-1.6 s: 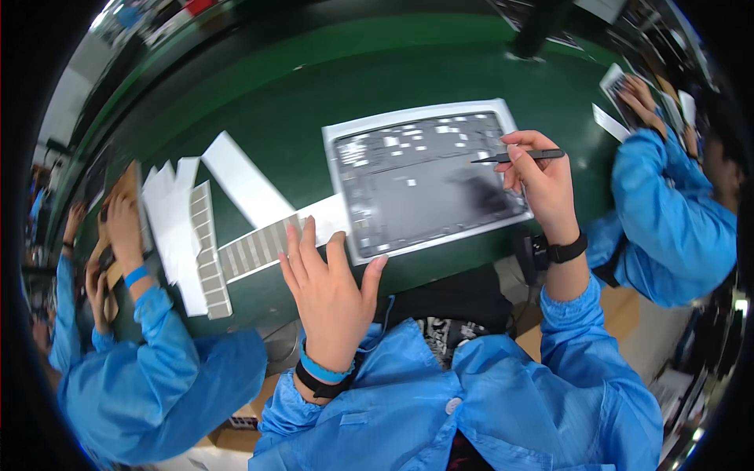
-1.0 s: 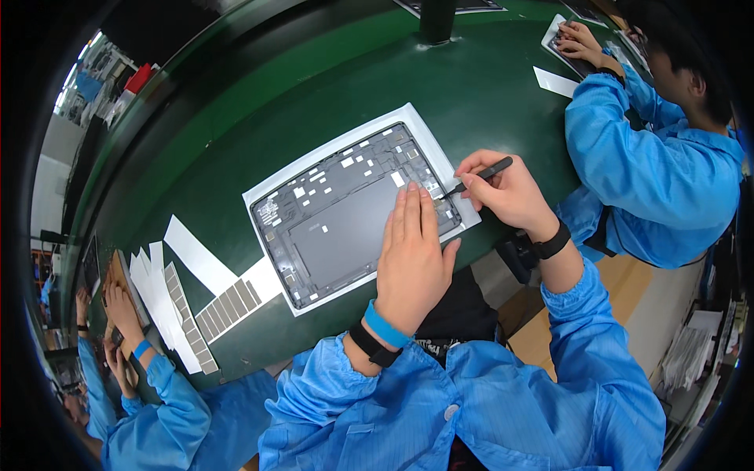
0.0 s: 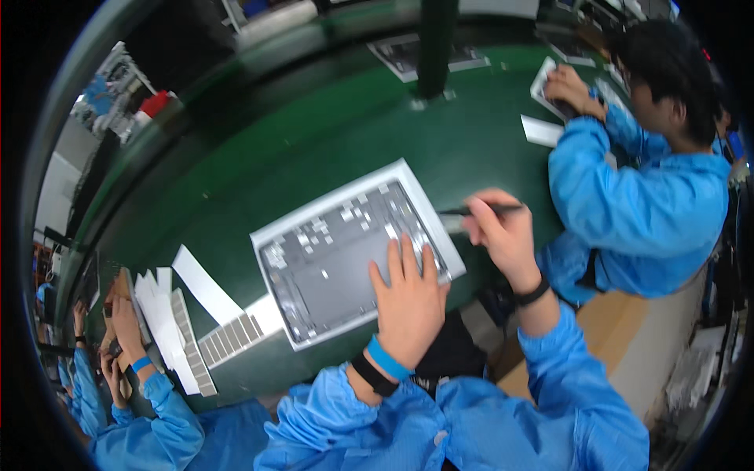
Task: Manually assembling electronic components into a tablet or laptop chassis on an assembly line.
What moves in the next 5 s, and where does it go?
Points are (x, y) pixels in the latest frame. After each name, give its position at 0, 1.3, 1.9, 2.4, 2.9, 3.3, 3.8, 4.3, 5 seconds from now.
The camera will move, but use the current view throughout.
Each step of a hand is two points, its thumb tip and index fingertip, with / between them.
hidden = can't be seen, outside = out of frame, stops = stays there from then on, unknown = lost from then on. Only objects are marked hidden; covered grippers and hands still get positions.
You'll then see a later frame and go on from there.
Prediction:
black tweezers: (481, 211) (461, 230) (474, 231) (484, 235) (463, 227) (457, 212) (463, 248) (494, 225) (281, 304)
gray tablet chassis on white sheet: (351, 257) (251, 118) (139, 234) stops
gray tablet chassis on white sheet: (418, 55) (418, 55) (418, 55) (419, 63) (288, 80) (315, 249) (351, 270) (369, 264) (369, 264)
left hand: (443, 287)/(424, 247) (187, 128)/(190, 127) (314, 70)/(313, 86) (383, 78)/(379, 80) (229, 129)/(233, 129) (219, 281)/(229, 266) (280, 299)/(273, 285) (290, 348)/(275, 324) (298, 355)/(287, 331)
right hand: (474, 204)/(466, 206) (449, 247)/(447, 233) (461, 251)/(460, 235) (473, 257)/(471, 241) (452, 245)/(451, 231) (459, 229)/(439, 210) (452, 243)/(447, 229) (477, 227)/(476, 207) (272, 307)/(273, 305)

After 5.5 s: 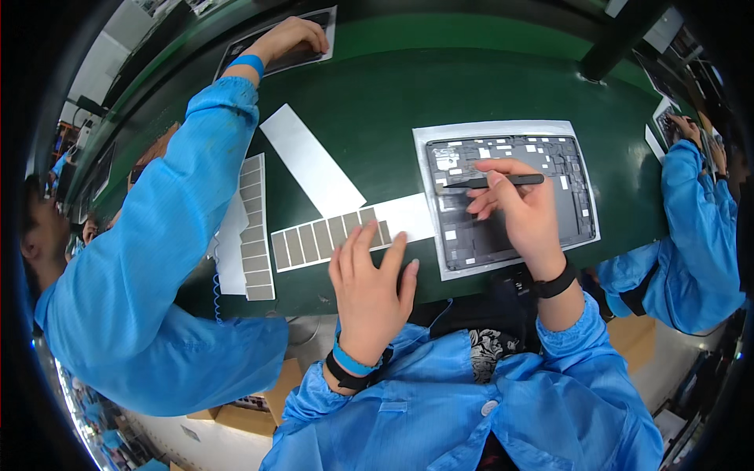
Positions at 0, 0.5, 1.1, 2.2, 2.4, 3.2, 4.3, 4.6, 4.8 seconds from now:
black tweezers: (495, 181) (484, 179) (484, 179) (497, 214) (497, 223) (494, 229) (429, 218) (418, 230) (413, 235)
left hand: (411, 265)/(404, 236) (437, 229)/(425, 203) (459, 226)/(437, 183) (426, 269)/(406, 227) (422, 264)/(410, 228) (444, 261)/(431, 219) (422, 275)/(395, 238) (414, 278)/(393, 242) (414, 283)/(392, 247)
right hand: (490, 172)/(474, 167) (477, 173)/(465, 174) (479, 172)/(467, 174) (489, 206)/(475, 197) (488, 216)/(474, 210) (483, 225)/(474, 224) (414, 219)/(410, 223) (406, 229)/(406, 230) (400, 235)/(402, 237)

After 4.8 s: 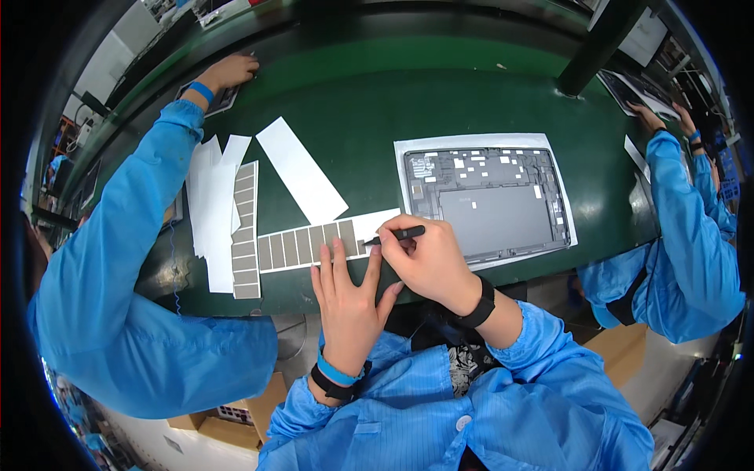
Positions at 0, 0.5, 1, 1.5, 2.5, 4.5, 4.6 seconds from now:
black tweezers: (395, 235) (460, 207) (587, 213) (583, 208) (573, 223) (561, 236) (558, 236)
gray tablet chassis on white sheet: (487, 203) (487, 203) (487, 203) (487, 203) (468, 203) (317, 56) (317, 56)
gray tablet chassis on white sheet: (627, 81) (627, 81) (627, 81) (627, 81) (627, 81) (555, 58) (550, 55)
left hand: (396, 285)/(376, 249) (382, 287)/(363, 253) (548, 257)/(548, 219) (545, 256)/(547, 215) (434, 220)/(411, 203) (526, 50)/(522, 52) (532, 60)/(525, 61)
right hand: (383, 235)/(385, 238) (446, 198)/(434, 181) (583, 207)/(573, 201) (578, 206)/(570, 203) (561, 238)/(563, 220) (556, 252)/(559, 232) (557, 253)/(560, 233)

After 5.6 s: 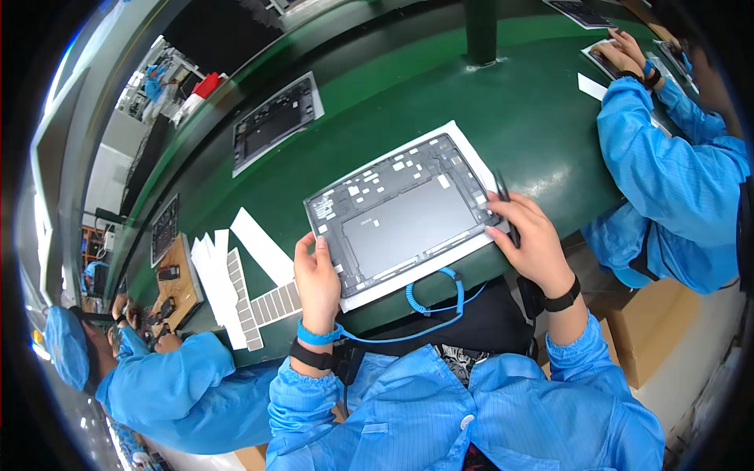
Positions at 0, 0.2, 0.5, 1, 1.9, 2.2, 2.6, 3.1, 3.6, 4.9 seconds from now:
black tweezers: (507, 207) (507, 209) (533, 199) (338, 278) (372, 199) (370, 203) (369, 204) (377, 207) (327, 271) (389, 249)
left hand: (320, 235)/(317, 230) (335, 286)/(315, 260) (339, 327)/(325, 297) (363, 318)/(343, 290) (350, 258)/(339, 255) (349, 251)/(342, 254) (352, 243)/(340, 229) (347, 290)/(321, 256) (371, 321)/(339, 285) (369, 289)/(344, 263)
right hand: (494, 229)/(495, 202) (496, 227)/(495, 209) (531, 205)/(518, 185) (327, 280)/(333, 280) (359, 195)/(356, 195) (358, 200)/(355, 198) (357, 200)/(356, 203) (361, 202)/(364, 214) (317, 273)/(322, 272) (376, 247)/(374, 247)

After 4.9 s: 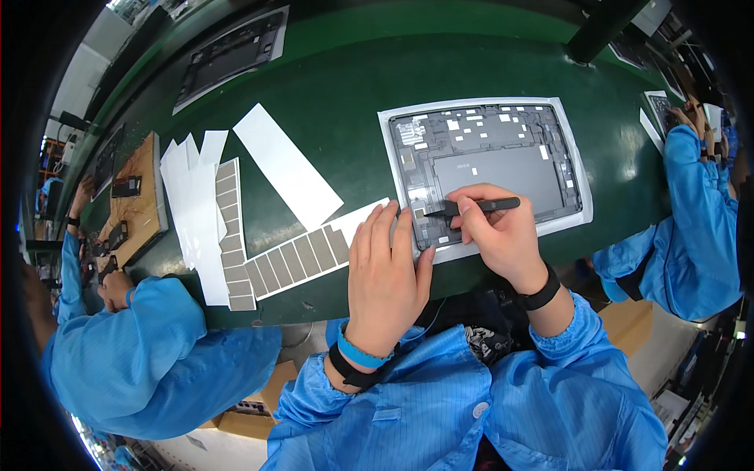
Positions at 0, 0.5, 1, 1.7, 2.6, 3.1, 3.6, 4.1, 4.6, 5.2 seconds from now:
black tweezers: (472, 208) (501, 207) (377, 216) (485, 178) (595, 179) (594, 179) (594, 175) (578, 203) (576, 199) (578, 197)
gray tablet chassis on white sheet: (485, 175) (485, 175) (485, 175) (485, 175) (485, 175) (485, 175) (485, 175) (491, 170) (497, 128) (339, 16)
left hand: (425, 250)/(405, 211) (445, 256)/(417, 209) (406, 288)/(376, 244) (406, 285)/(374, 240) (560, 226)/(554, 178) (559, 228)/(554, 181) (567, 231)/(557, 181) (447, 191)/(410, 172) (405, 79)/(396, 82) (269, 31)/(271, 27)
right hand: (460, 202)/(449, 200) (486, 191)/(472, 191) (367, 217)/(367, 220) (475, 166)/(460, 159) (589, 172)/(579, 168) (589, 177)/(580, 172) (583, 173)/(577, 174) (572, 205)/(572, 181) (573, 196)/(574, 173) (576, 203)/(576, 180)

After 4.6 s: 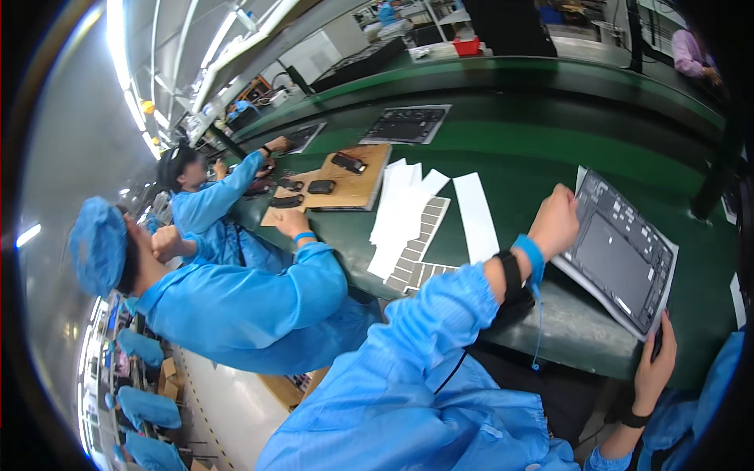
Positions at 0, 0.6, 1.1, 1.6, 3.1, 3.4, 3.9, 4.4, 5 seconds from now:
black tweezers: (657, 338) (660, 337) (657, 338) (654, 325) (655, 332) (654, 328) stops
gray tablet chassis on white sheet: (615, 252) (544, 130) (504, 118) stops
left hand: (572, 198)/(567, 198) (493, 117)/(495, 114) (539, 132)/(526, 131) (513, 310)/(530, 278) (471, 299)/(471, 270) (475, 293)/(476, 263) (477, 290)/(477, 261) (473, 286)/(472, 261) (607, 143)/(609, 146)

